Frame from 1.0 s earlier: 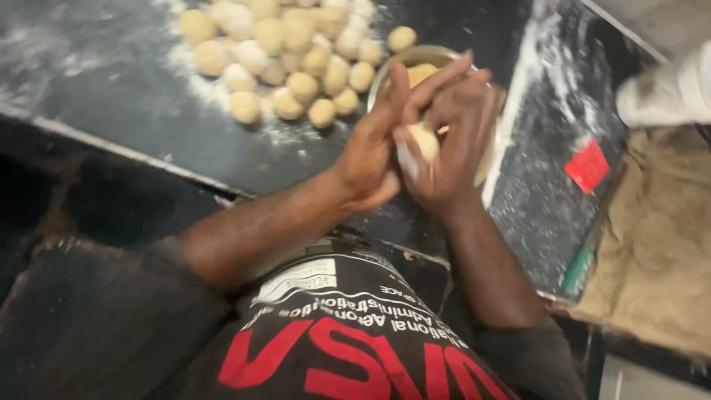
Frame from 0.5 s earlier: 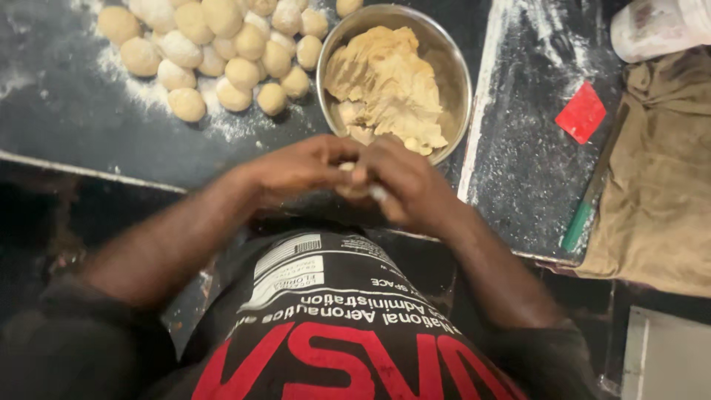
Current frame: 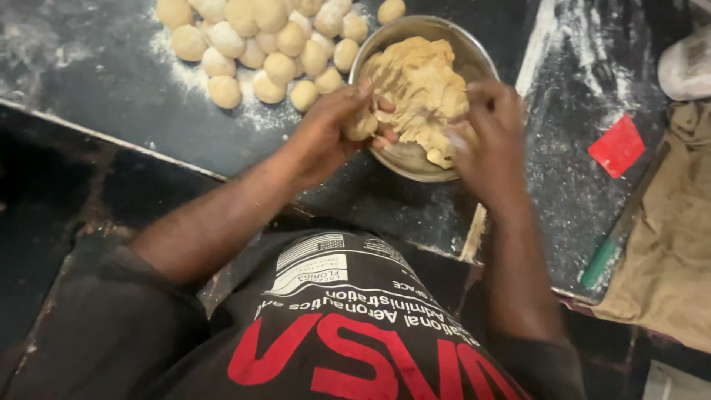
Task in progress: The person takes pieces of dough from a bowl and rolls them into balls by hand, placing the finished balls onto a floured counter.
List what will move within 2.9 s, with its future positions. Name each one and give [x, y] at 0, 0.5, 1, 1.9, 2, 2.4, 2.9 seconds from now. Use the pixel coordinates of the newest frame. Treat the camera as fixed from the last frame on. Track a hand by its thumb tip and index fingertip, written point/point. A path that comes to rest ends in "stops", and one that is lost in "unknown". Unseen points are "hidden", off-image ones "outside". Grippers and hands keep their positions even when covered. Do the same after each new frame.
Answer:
small pale dough ball: [360, 124] [375, 175] [425, 157] [330, 159] [343, 122] hidden hidden
left hand: [357, 81]/[379, 95] [347, 90]/[423, 89] [348, 70]/[457, 61] [241, 40]/[359, 28] [240, 53]/[337, 50] [352, 171]/[353, 178] [364, 164]/[363, 133]
right hand: [454, 132]/[456, 102] [368, 159]/[386, 149] [390, 156]/[403, 131] [314, 180]/[318, 155] [338, 147]/[350, 108] [458, 62]/[459, 58] [405, 323]/[404, 315]

